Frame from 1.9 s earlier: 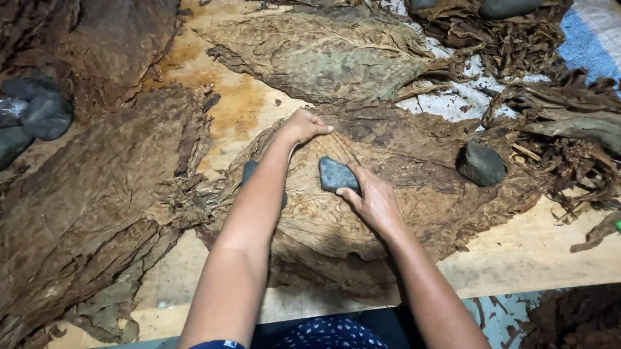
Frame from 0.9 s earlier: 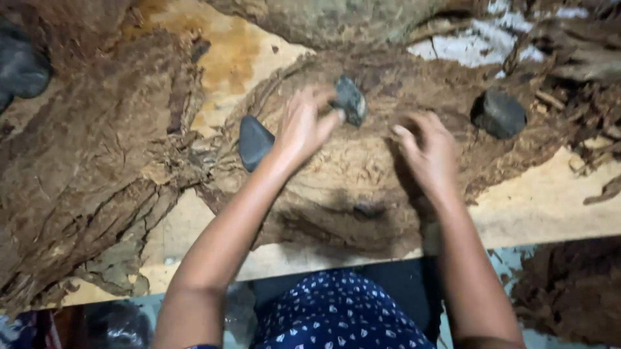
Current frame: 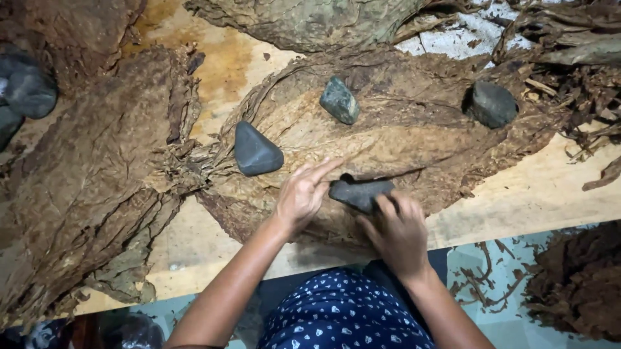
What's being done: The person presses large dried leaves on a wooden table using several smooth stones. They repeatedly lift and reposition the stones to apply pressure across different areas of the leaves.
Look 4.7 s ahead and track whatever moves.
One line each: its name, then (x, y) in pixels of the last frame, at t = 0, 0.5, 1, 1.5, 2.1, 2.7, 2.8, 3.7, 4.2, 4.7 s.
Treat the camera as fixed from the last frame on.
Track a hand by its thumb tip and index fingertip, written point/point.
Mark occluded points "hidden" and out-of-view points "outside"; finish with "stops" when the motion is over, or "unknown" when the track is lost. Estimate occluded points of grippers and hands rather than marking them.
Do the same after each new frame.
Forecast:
flat oblong gray stone: (360, 193) (361, 203) (396, 190) (347, 187) (375, 181) stops
rounded dark stone: (490, 104) (490, 104) (490, 104) (490, 104) (488, 99) (543, 105) stops
left hand: (328, 185)/(341, 167) (333, 197)/(347, 171) (329, 222)/(348, 197) (345, 256)/(348, 224) (423, 125)/(425, 114) (432, 105)/(431, 100) (432, 97)/(434, 91) (408, 97)/(403, 100) (449, 136)/(456, 105) (445, 158)/(455, 113)
right hand: (358, 218)/(378, 194) (362, 218)/(379, 202) (394, 204)/(411, 167) (341, 204)/(351, 171) (461, 116)/(496, 86) (508, 110)/(534, 95) (474, 115)/(492, 109) (485, 114)/(489, 119) (481, 115)/(485, 120) (451, 137)/(465, 118)

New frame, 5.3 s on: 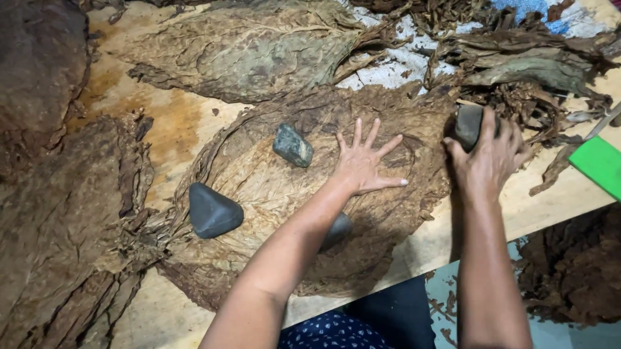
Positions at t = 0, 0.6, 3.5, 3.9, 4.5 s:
rounded dark stone: (474, 126) (421, 145) (422, 157) stops
large brown dried leaf: (60, 228) (60, 228) hidden hidden (326, 152)
right hand: (445, 143)/(489, 109) (402, 154)/(436, 133) (307, 210)/(303, 190) (306, 229)/(303, 213) (242, 262)/(236, 231)

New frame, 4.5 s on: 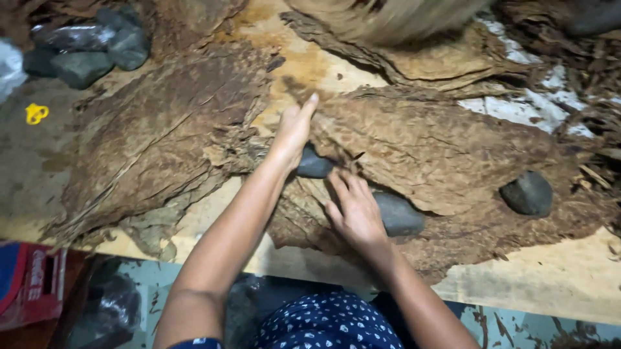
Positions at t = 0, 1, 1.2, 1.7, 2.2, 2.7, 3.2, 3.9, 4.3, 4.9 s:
smooth dark triangular stone: (312, 163) (329, 187) (306, 152) (299, 157) (308, 162) (308, 162) (308, 162) (308, 162) (311, 161) (314, 162)
flat oblong gray stone: (398, 214) (398, 214) (398, 214) (398, 214) (398, 214) (398, 213) (459, 210) (403, 206) stops
large brown dried leaf: (422, 150) (406, 160) (408, 156) (404, 159) (404, 159) (412, 153) (402, 165) (396, 172) (381, 172) (390, 171)
left hand: (319, 93)/(315, 106) (288, 150)/(280, 162) (276, 139)/(275, 153) (281, 126)/(274, 116) (362, 212)/(373, 188) (364, 203)/(383, 190) (348, 215)/(381, 219) (378, 146)/(383, 133) (342, 165)/(331, 145) (339, 165)/(329, 148)
right hand: (324, 201)/(330, 174) (336, 206)/(337, 178) (304, 171)/(313, 141) (294, 189)/(295, 158) (401, 242)/(414, 235) (388, 231)/(416, 202) (455, 231)/(474, 196) (435, 145)/(436, 131) (386, 119)/(402, 119) (382, 112)/(392, 120)

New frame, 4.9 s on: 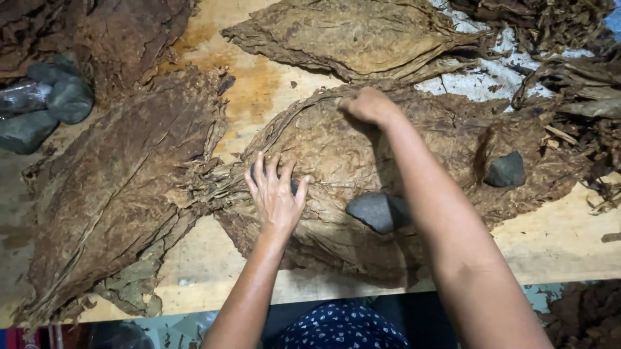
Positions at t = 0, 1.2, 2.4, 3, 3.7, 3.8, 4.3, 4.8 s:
speckled green-gray stone: hidden (436, 50) (419, 137) (363, 133) (368, 138) stops
rounded dark stone: (505, 170) (505, 170) (505, 170) (505, 170) (506, 165) (509, 166) (618, 158) (499, 148)
large brown dried leaf: (361, 173) (370, 173) (372, 170) (363, 176) (381, 176) stops
left hand: (308, 178)/(294, 163) (367, 138)/(344, 111) (378, 107)/(380, 95) (362, 110)/(363, 98) (487, 200)/(476, 144) (485, 198)/(474, 144) (498, 194)/(503, 159) (492, 242)/(493, 222)
right hand: (340, 114)/(353, 119) (438, 53)/(443, 35) (426, 120)/(423, 114) (367, 129)/(377, 120) (487, 178)/(514, 141) (489, 173)/(517, 141) (591, 156)/outside (479, 165)/(505, 132)

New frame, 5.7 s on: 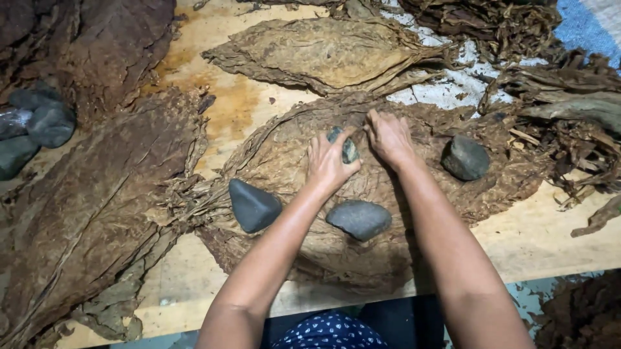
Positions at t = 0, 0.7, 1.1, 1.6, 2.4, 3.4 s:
flat oblong gray stone: (358, 219) (358, 219) (358, 219) (351, 215) (471, 207) (365, 219)
large brown dried leaf: (361, 184) (354, 183) (351, 187) (349, 186) (351, 189) (357, 188)
left hand: (361, 164)/(349, 133) (329, 130)/(322, 122) (316, 134)/(312, 131) (327, 193)/(324, 187) (369, 239)/(368, 235) (337, 172)/(319, 145)
right hand: (368, 132)/(371, 129) (370, 124)/(374, 125) (372, 128)/(375, 123) (358, 235)/(360, 196) (487, 214)/(475, 189) (373, 153)/(384, 129)

